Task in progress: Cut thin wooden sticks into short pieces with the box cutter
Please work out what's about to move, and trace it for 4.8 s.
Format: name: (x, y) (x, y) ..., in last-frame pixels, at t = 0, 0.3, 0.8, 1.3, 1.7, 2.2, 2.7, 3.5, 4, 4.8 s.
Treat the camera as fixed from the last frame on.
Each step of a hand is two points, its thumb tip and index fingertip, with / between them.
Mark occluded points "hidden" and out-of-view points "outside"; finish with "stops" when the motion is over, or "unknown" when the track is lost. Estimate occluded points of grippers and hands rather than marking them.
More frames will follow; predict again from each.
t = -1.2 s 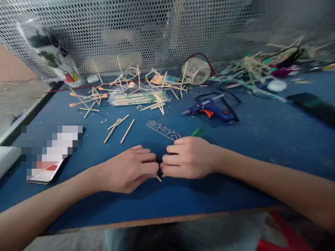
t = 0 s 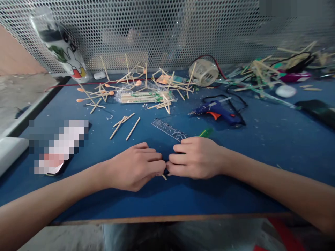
green box cutter: (205, 135) (206, 137) (203, 133) (202, 134) (202, 134) (201, 133) (205, 136) (200, 134) (197, 133) (196, 133)

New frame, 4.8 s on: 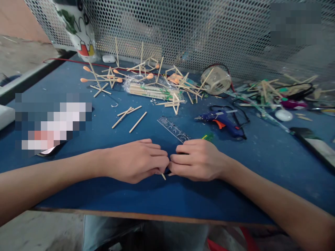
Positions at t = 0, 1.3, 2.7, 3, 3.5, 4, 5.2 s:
thin wooden stick: (163, 176) (162, 175) (165, 176) (164, 174) (161, 169) (159, 166) (162, 164)
green box cutter: (207, 137) (210, 139) (211, 140) (215, 141) (218, 142) (207, 133) (208, 134)
left hand: (160, 170)/(158, 175) (157, 169)/(157, 175) (164, 170)/(158, 173) (162, 172)/(160, 176) (163, 174)/(160, 176) (160, 172)/(156, 170) (163, 168)/(158, 168)
right hand: (170, 171)/(171, 166) (171, 171)/(171, 166) (169, 172)/(173, 168) (168, 176)/(172, 166) (167, 173)/(169, 162) (165, 168)/(170, 158) (168, 168)/(170, 163)

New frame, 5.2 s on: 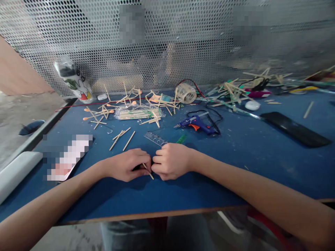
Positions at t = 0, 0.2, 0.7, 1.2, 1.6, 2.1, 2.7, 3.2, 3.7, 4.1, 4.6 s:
green box cutter: (181, 140) (183, 143) (187, 145) (186, 144) (183, 141) (184, 143) (186, 144) (186, 143) (185, 142) (185, 143) (187, 148)

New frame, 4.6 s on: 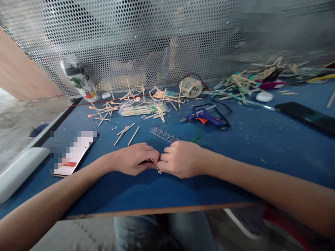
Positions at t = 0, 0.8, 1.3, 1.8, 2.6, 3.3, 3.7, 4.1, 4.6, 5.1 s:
green box cutter: (195, 140) (194, 135) (192, 138) (195, 136) (195, 140) (198, 143) (205, 146) (210, 151) (208, 148) (202, 146)
left hand: (155, 165)/(152, 170) (155, 166)/(153, 169) (156, 166)/(152, 168) (158, 169)/(155, 169) (155, 173)/(153, 171) stops
right hand: (160, 169)/(163, 165) (163, 167)/(168, 163) (160, 169)/(164, 165) (164, 166)/(168, 163) (163, 171)/(164, 169) (161, 171)/(163, 168) (161, 170)/(166, 169) (163, 171)/(166, 170) (162, 177)/(169, 173) (163, 170)/(167, 168)

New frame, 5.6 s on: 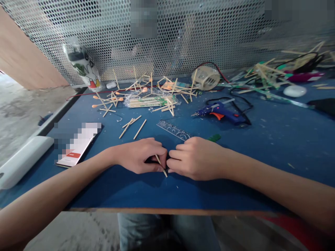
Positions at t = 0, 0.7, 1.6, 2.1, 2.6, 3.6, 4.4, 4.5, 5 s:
right hand: (170, 168)/(176, 166) (171, 168)/(176, 164) (171, 169)/(175, 164) (171, 167)/(175, 165) (171, 169)/(174, 165) (171, 169)/(176, 165) (170, 168)/(172, 166) (168, 170)/(169, 165) (171, 169)/(175, 165)

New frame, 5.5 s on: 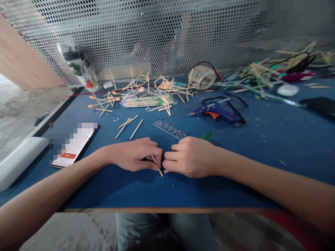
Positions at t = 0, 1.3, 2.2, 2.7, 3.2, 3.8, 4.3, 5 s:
green box cutter: (206, 137) (204, 136) (203, 137) (204, 138) (205, 137) (205, 137) (211, 146) (210, 139)
right hand: (168, 164)/(169, 165) (164, 170)/(170, 165) (164, 170)/(170, 166) (164, 172)/(169, 168) (166, 170)/(170, 166) stops

